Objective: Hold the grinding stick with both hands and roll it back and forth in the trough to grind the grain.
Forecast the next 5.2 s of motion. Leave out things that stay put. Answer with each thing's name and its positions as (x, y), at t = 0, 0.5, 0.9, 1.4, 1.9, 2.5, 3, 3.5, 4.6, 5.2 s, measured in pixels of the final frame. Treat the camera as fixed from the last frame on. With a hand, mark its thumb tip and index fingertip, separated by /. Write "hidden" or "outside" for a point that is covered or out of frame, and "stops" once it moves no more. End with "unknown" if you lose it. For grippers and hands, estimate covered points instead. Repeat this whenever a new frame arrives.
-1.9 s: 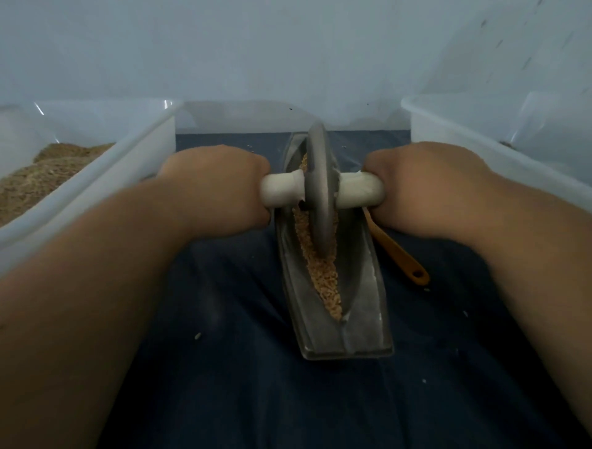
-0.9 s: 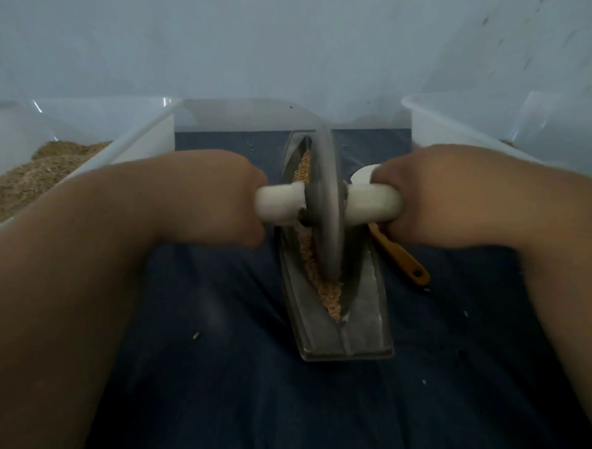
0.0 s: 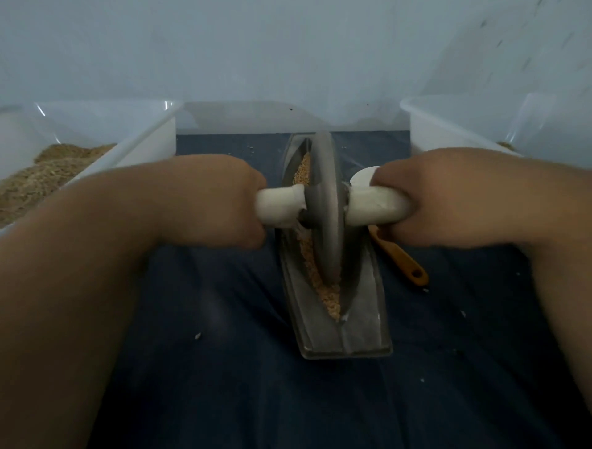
metal grinding wheel with white handles: (327, 206) (319, 176) (327, 212) (319, 180) (330, 217) (318, 179) (322, 189) (324, 160) (321, 183) (319, 151)
left hand: (259, 240)/(249, 219) (269, 182)/(263, 172) (260, 253)/(250, 226) (270, 190)/(260, 178) (257, 244)/(253, 226) (270, 192)/(255, 184) (253, 196)/(263, 179) (266, 162)/(264, 141) (262, 192)/(256, 186) (260, 143)/(260, 109)
right hand: (377, 233)/(383, 211) (364, 191)/(365, 172) (389, 233)/(394, 220) (377, 186)/(374, 180) (380, 234)/(381, 225) (370, 194)/(374, 182) (366, 212)/(359, 189) (364, 185)/(361, 136) (374, 197)/(355, 152) (394, 169)/(369, 123)

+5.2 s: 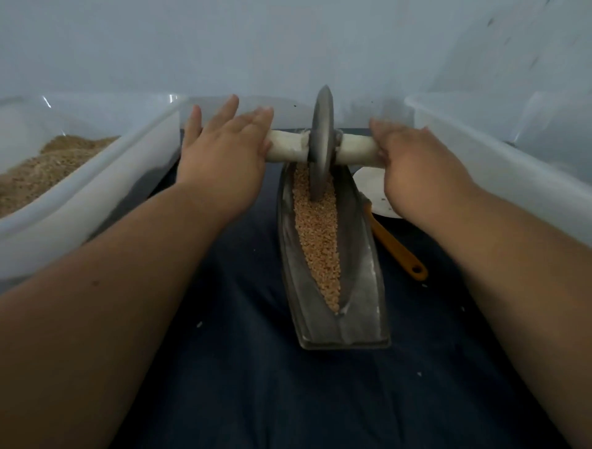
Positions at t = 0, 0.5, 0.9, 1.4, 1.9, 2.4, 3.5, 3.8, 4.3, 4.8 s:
metal grinding wheel with white handles: (322, 146) (326, 195) (322, 171) (326, 191) (313, 159) (329, 198) (332, 200) (320, 165) (325, 181) (321, 160)
left hand: (263, 136)/(265, 103) (249, 222)/(240, 199) (259, 178)/(258, 169) (256, 221)/(248, 197) (256, 173)/(253, 157) (257, 236)/(240, 218) (274, 234)/(255, 200) (265, 179)/(257, 147) (264, 205)/(258, 172) (258, 169)/(260, 141)
right hand: (397, 165)/(372, 119) (398, 220)/(402, 206) (392, 183)/(382, 173) (382, 219)/(389, 200) (382, 170)/(367, 140) (375, 217)/(361, 192) (382, 230)/(390, 214) (377, 181)/(364, 137) (375, 215)/(384, 188) (385, 178)/(374, 152)

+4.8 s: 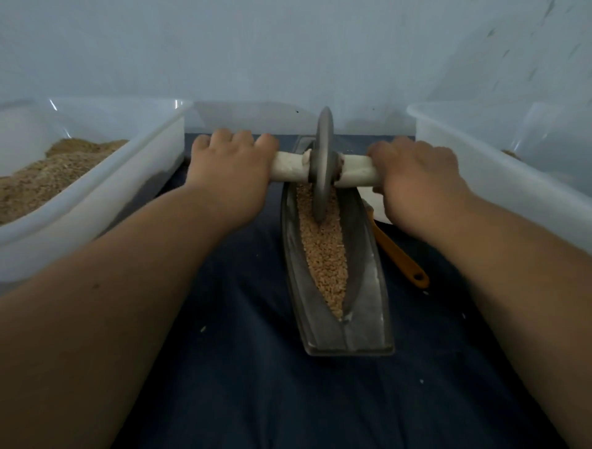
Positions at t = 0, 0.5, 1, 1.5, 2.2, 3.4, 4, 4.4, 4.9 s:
metal grinding wheel with white handles: (324, 167) (330, 199) (323, 166) (329, 207) (319, 171) (341, 212) (326, 178) (338, 216) (325, 176)
left hand: (262, 175)/(264, 148) (265, 224)/(257, 195) (268, 174)/(263, 155) (256, 238)/(244, 218) (276, 189)/(275, 164) (262, 242)/(259, 219) (275, 186)/(265, 178) (263, 252)/(247, 229) (274, 184)/(265, 177)
right hand: (387, 185)/(377, 160) (386, 229)/(389, 205) (391, 180)/(378, 161) (386, 226)/(391, 211) (372, 184)/(357, 164) (398, 240)/(400, 227) (378, 188)/(383, 180) (407, 248)/(408, 231) (379, 189)/(386, 181)

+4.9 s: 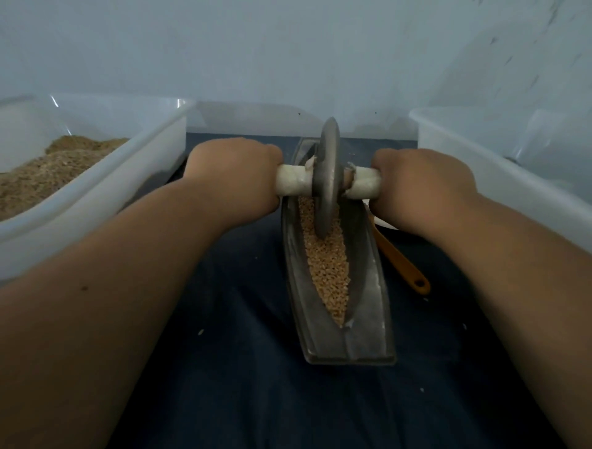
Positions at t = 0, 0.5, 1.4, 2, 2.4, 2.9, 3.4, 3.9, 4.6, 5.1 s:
metal grinding wheel with white handles: (327, 179) (338, 217) (339, 220) (329, 197) (333, 210) (326, 186) (326, 191) (331, 205) (327, 173) (332, 214)
left hand: (276, 186)/(266, 178) (265, 238)/(256, 221) (265, 254)/(250, 233) (273, 221)/(256, 209) (270, 235)/(257, 220) (273, 199)/(260, 188) (274, 202)/(262, 192) (271, 234)/(254, 215) (277, 180)/(266, 174) (265, 245)/(250, 235)
right hand: (381, 193)/(388, 185) (394, 246)/(403, 233) (406, 250)/(404, 237) (381, 218)/(382, 205) (393, 236)/(396, 224) (380, 199)/(387, 190) (388, 204)/(388, 196) (394, 232)/(393, 220) (386, 185)/(383, 176) (403, 242)/(406, 232)

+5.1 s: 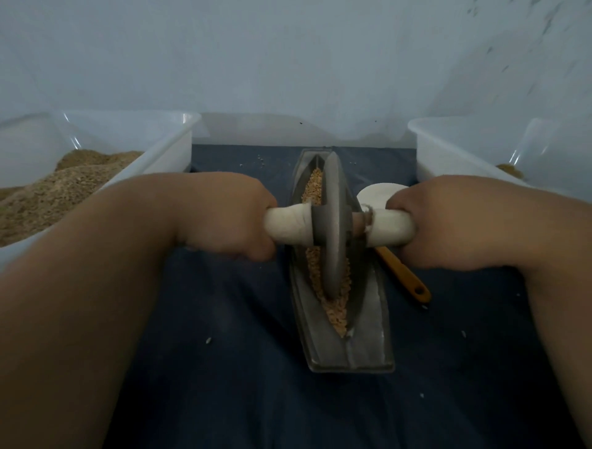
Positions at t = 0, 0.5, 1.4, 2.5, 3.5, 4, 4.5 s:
metal grinding wheel with white handles: (333, 225) (327, 192) (326, 188) (329, 211) (330, 214) (325, 194) (332, 227)
left hand: (269, 256)/(255, 246) (280, 200)/(266, 193) (278, 196)/(270, 188) (276, 236)/(264, 218) (277, 237)/(263, 222) (279, 203)/(272, 191) (271, 261)/(260, 244)
right hand: (402, 251)/(405, 242) (380, 203)/(387, 199) (384, 202)/(385, 197) (378, 239)/(386, 224) (394, 241)/(395, 228) (390, 202)/(387, 197) (405, 254)/(403, 241)

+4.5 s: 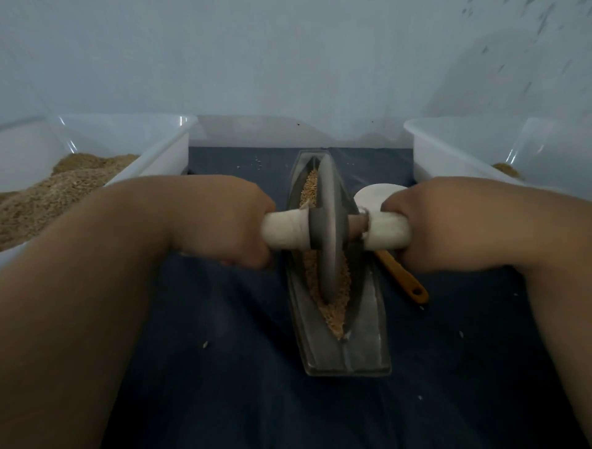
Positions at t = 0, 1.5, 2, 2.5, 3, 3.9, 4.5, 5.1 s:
metal grinding wheel with white handles: (329, 229) (325, 187) (334, 233) (323, 190) (326, 213) (329, 216) (333, 223) (324, 185)
left hand: (269, 263)/(257, 246) (281, 194)/(269, 188) (262, 265)/(252, 255) (276, 201)/(265, 193) (274, 235)/(266, 221) (272, 238)/(267, 220) (266, 254)/(255, 242) (278, 194)/(268, 188)
right hand: (403, 255)/(400, 242) (381, 198)/(379, 191) (402, 267)/(406, 252) (377, 198)/(377, 193) (378, 230)/(387, 221) (379, 239)/(382, 229) (390, 254)/(382, 240) (381, 192)/(377, 186)

